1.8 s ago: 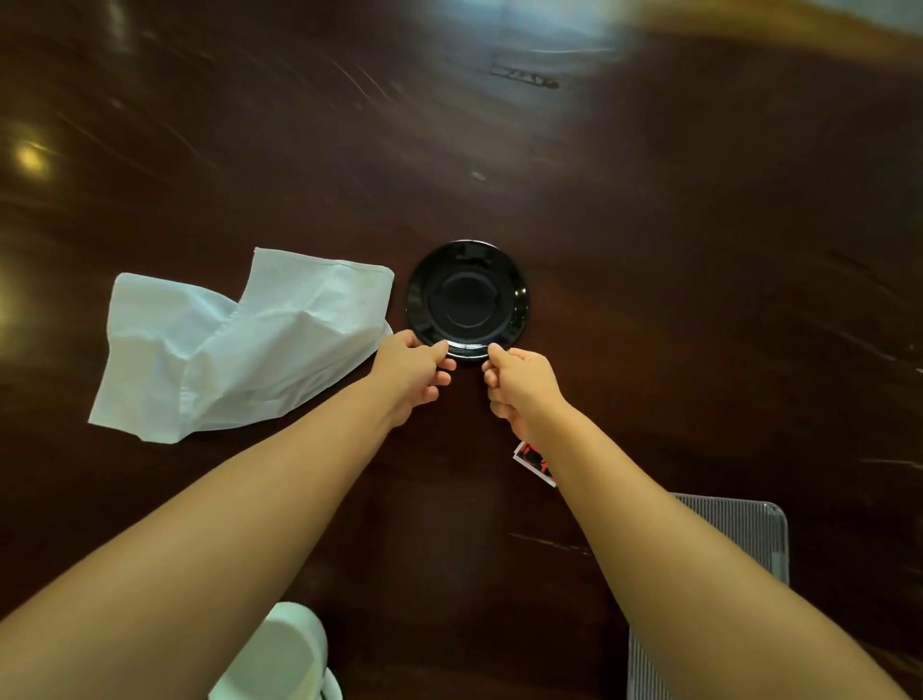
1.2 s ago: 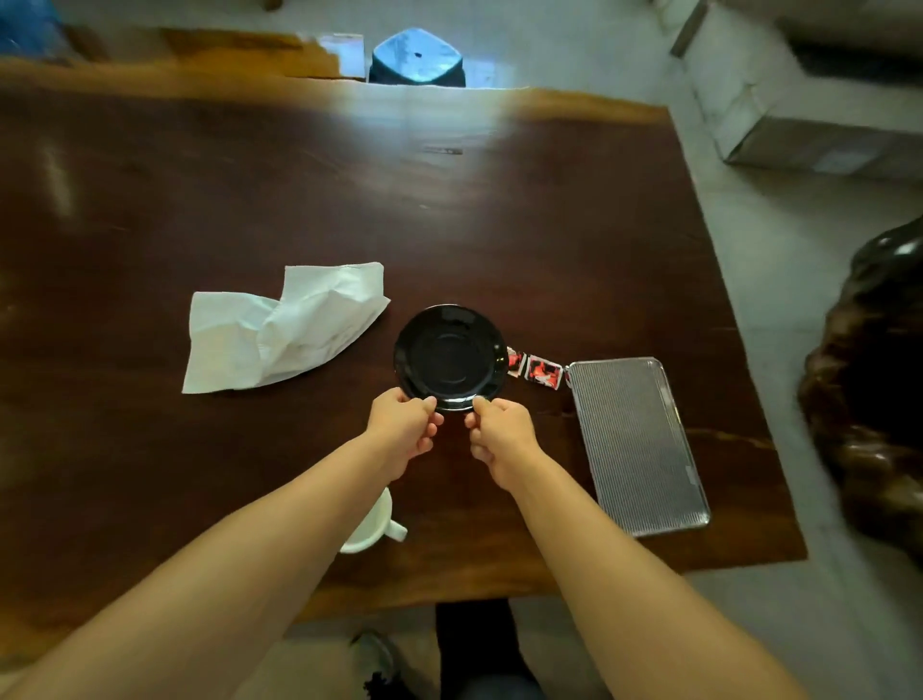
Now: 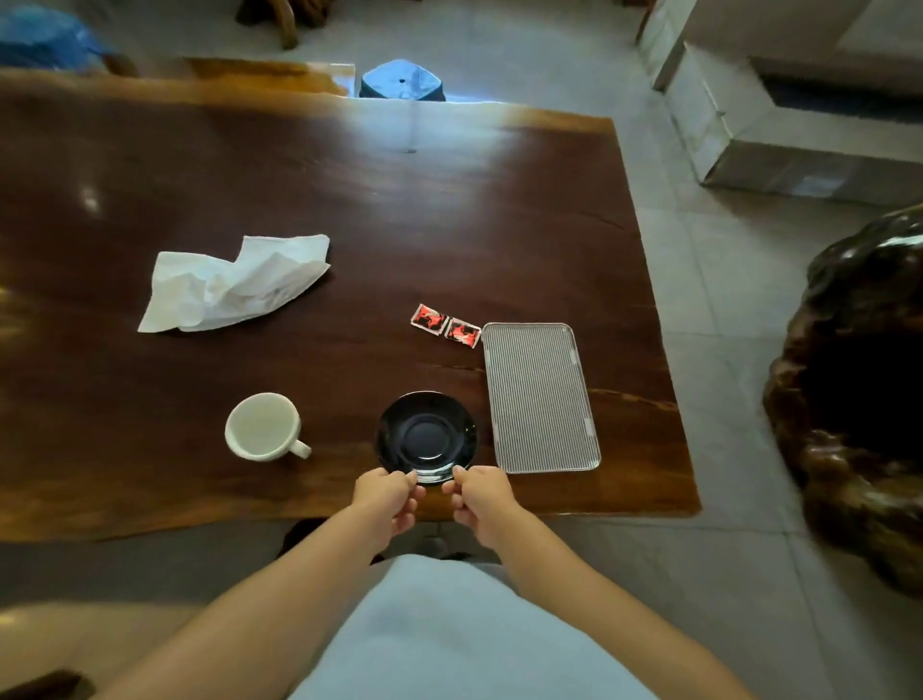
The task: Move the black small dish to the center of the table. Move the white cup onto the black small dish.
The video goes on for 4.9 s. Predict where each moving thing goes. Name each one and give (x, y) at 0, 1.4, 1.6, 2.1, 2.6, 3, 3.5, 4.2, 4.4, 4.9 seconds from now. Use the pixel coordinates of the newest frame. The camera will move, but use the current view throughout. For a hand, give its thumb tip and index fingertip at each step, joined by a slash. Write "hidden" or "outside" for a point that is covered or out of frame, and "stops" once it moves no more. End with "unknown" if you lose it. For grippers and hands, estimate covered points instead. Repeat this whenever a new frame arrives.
small black dish: (427, 437) (441, 396) stops
white cup: (264, 427) (264, 427) (264, 427) (264, 427) (264, 427) (264, 427) (264, 427) (264, 429) (264, 422) (355, 382)
left hand: (412, 478)/(411, 480) (425, 435)/(429, 441) (428, 431)/(431, 438) (419, 429)/(420, 433) (375, 398)/(379, 407) (326, 365)/(331, 371) (252, 371)/(258, 368) (276, 443)/(253, 432) (275, 436)/(254, 419) (354, 406)/(341, 370)
right hand: (457, 471)/(449, 479) (460, 438)/(456, 441) (460, 439)/(463, 441) (460, 428)/(465, 431) (409, 398)/(404, 403) (360, 361)/(355, 366) (336, 366)/(331, 371) (285, 440)/(256, 400) (274, 434)/(264, 393) (355, 402)/(364, 354)

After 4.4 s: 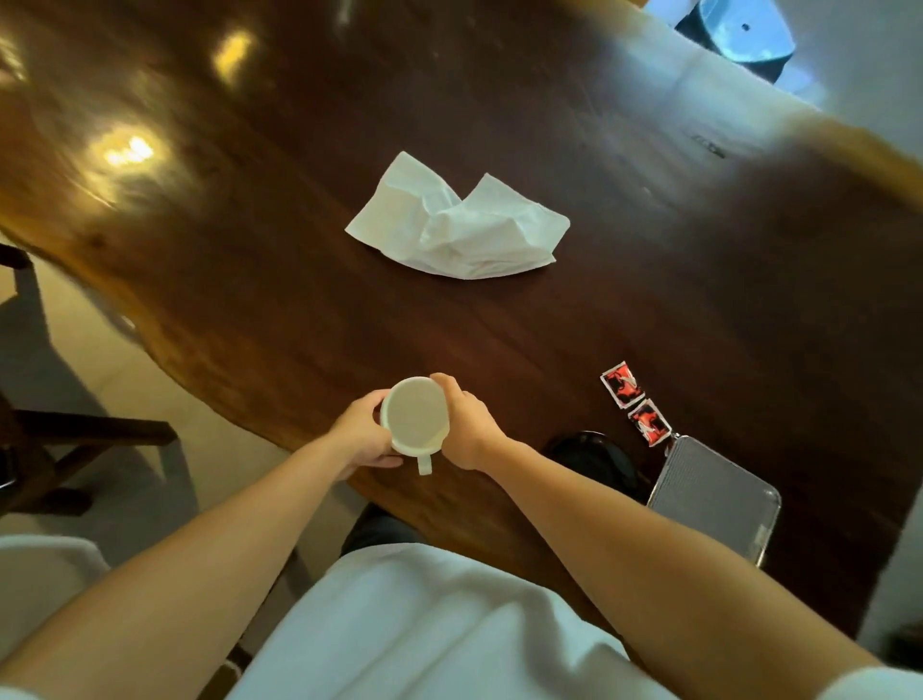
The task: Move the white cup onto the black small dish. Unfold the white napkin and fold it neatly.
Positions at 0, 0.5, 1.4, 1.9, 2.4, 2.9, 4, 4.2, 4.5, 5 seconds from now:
white cup: (415, 416) (526, 447) (605, 486) (601, 488) stops
white napkin: (459, 227) (459, 227) (459, 227) (459, 227) (459, 227) (459, 227) (459, 227) (455, 227) (444, 259) (410, 306)
left hand: (417, 438)/(405, 395) (509, 469)/(516, 412) (581, 496)/(589, 446) (572, 486)/(584, 445) (563, 488)/(572, 434) (551, 448)/(550, 432) (515, 232)/(526, 213) (506, 251)/(505, 249) (474, 299)/(472, 281) (433, 366)/(430, 291)
right hand: (418, 435)/(429, 379) (513, 468)/(549, 414) (592, 506)/(634, 470) (589, 511)/(622, 474) (605, 525)/(637, 488) (633, 490)/(628, 482) (530, 261)/(547, 237) (527, 273)/(527, 263) (504, 335)/(498, 331) (483, 378)/(486, 371)

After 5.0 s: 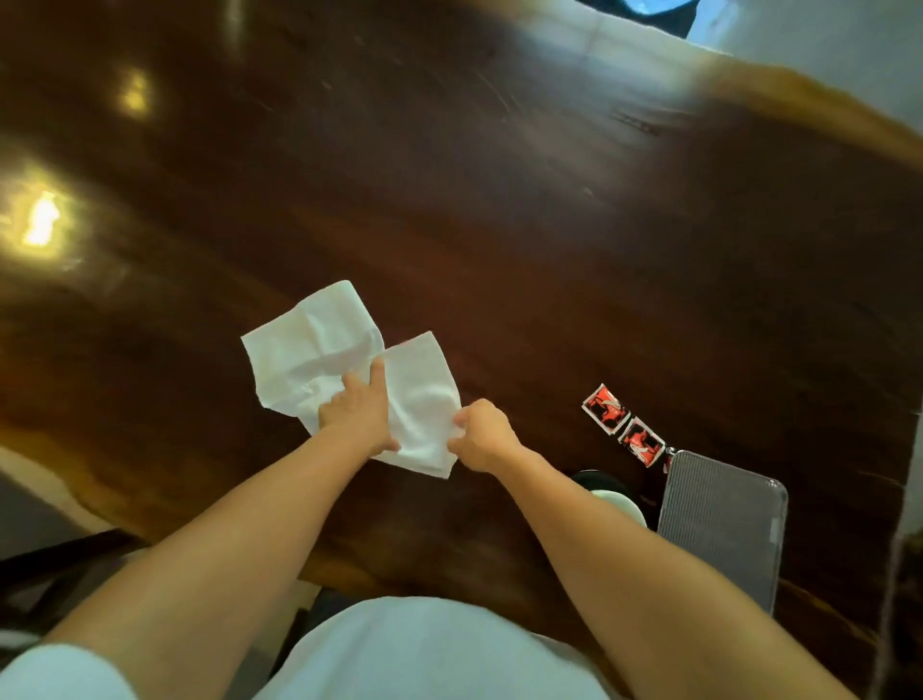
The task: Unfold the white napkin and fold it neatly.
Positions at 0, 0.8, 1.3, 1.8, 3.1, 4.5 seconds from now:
white napkin: (358, 381) (401, 436) (462, 370) (398, 251) (399, 434) (402, 402)
left hand: (399, 443)/(374, 361) (424, 380)/(403, 372) (384, 185)/(327, 209) (131, 7)/outside (233, 479)/(236, 479) (255, 382)/(238, 386)
right hand: (454, 441)/(455, 429) (457, 412)/(466, 415) (581, 302)/(579, 329) (801, 103)/(749, 94) (591, 444)/(573, 453) (513, 308)/(523, 298)

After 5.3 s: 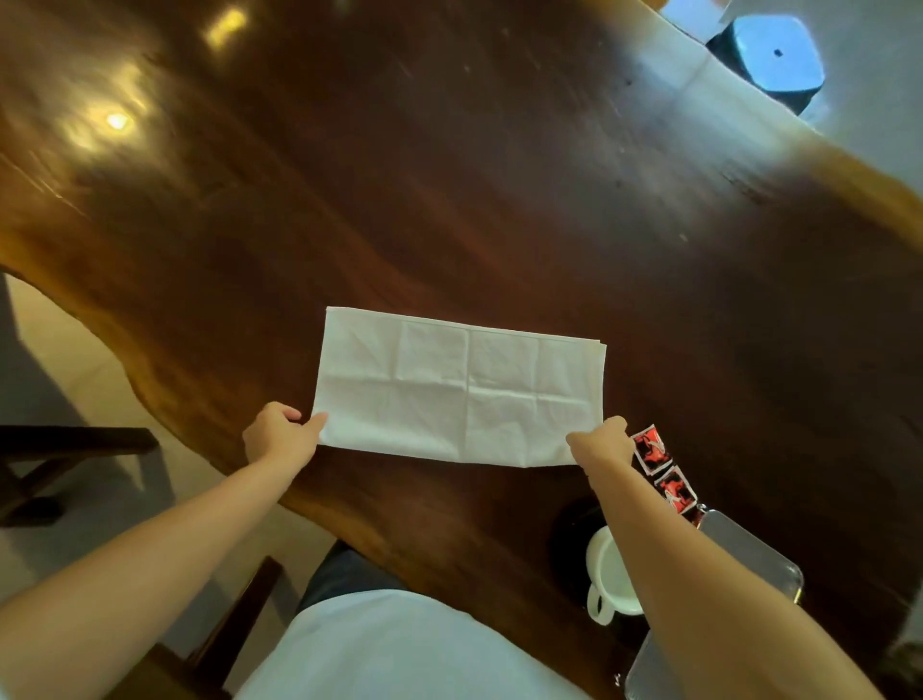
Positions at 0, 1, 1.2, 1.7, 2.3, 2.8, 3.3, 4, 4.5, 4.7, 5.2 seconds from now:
white napkin: (461, 390) (475, 385) (465, 391) (473, 383) (408, 381) (397, 383) (404, 392) (416, 396) (431, 383) stops
left hand: (318, 414)/(296, 417) (353, 415)/(346, 417) (349, 424)/(334, 421) (354, 408)/(343, 412) (320, 391)/(341, 410) (351, 379)/(318, 347) (341, 348)/(340, 332) (366, 358)/(362, 339) (358, 366)/(367, 357) (361, 422)/(374, 408) (423, 423)/(423, 372)
right hand: (575, 442)/(605, 433) (630, 386)/(610, 401) (617, 417)/(605, 424) (621, 373)/(609, 401) (334, 452)/(345, 438) (440, 372)/(443, 357) (447, 325)/(434, 314) (475, 329)/(452, 312) (509, 348)/(483, 343) (506, 407)/(485, 396) (436, 420)/(434, 378)

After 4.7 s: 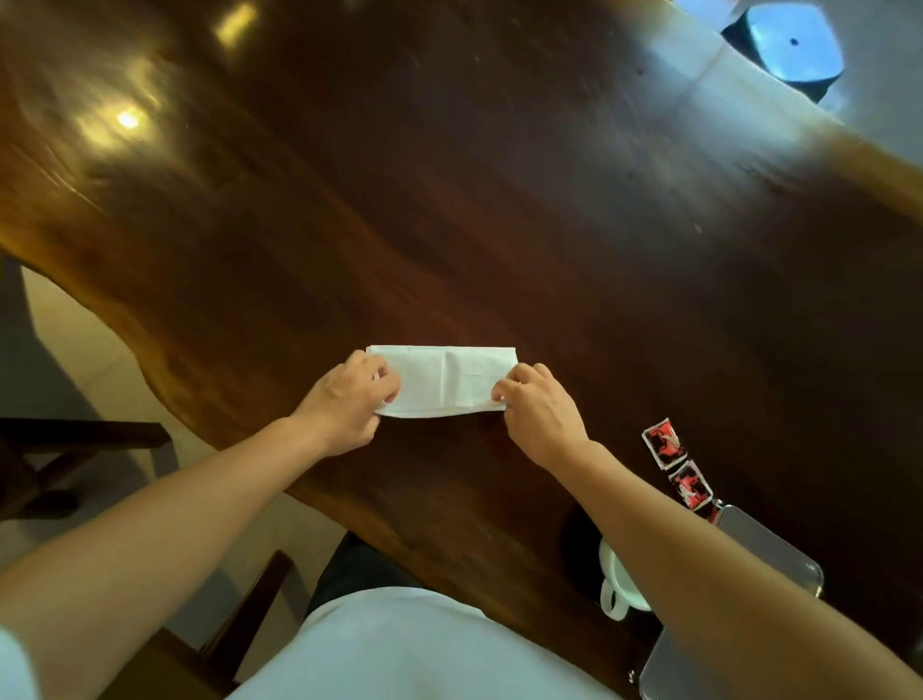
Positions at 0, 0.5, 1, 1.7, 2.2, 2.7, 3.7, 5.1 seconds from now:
white napkin: (443, 381) (440, 379) (434, 372) (481, 397) (571, 514) (669, 668) outside outside
left hand: (369, 415)/(383, 400) (431, 415)/(431, 365) (403, 392)/(390, 345) (401, 308)/(406, 350) (508, 376)/(479, 402) (642, 509)/(664, 526) (502, 526)/(451, 566) outside
right hand: (515, 399)/(494, 388) (445, 412)/(442, 371) (435, 395)/(447, 345) (579, 351)/(561, 376) (724, 440)/(695, 472) (669, 573)/(663, 518) (597, 659)/(531, 651) outside

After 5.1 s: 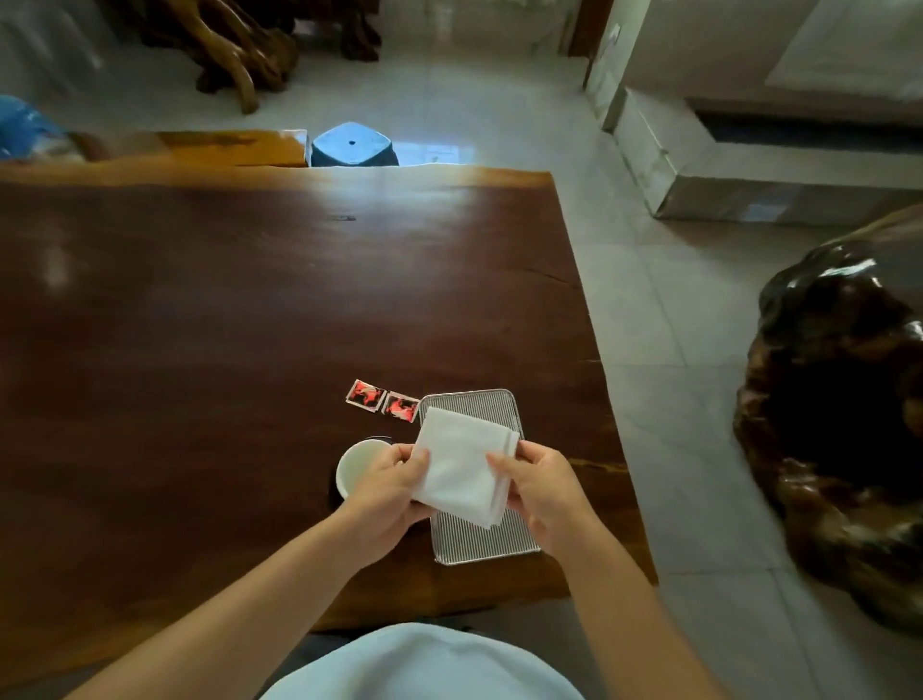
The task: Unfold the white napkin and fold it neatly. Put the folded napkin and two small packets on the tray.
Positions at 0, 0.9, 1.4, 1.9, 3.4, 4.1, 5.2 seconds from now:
white napkin: (464, 465) (469, 429) (465, 419) stops
small red and black packet: (365, 395) (365, 395) (365, 395) (370, 392) (422, 420) (428, 490) (462, 508)
small red and black packet: (401, 407) (401, 407) (401, 407) (406, 406) (436, 418) (496, 468) (514, 504)
left hand: (431, 448)/(439, 457) (461, 450)/(460, 440) (454, 446)/(446, 432) (375, 389)/(361, 378) (423, 435)/(436, 420) (433, 508)/(428, 486) (460, 499)/(461, 483)
right hand: (485, 452)/(487, 442) (484, 448)/(486, 424) (484, 440)/(486, 421) (419, 396)/(423, 380) (415, 434)/(419, 412) (500, 479)/(500, 468) (520, 517)/(525, 503)

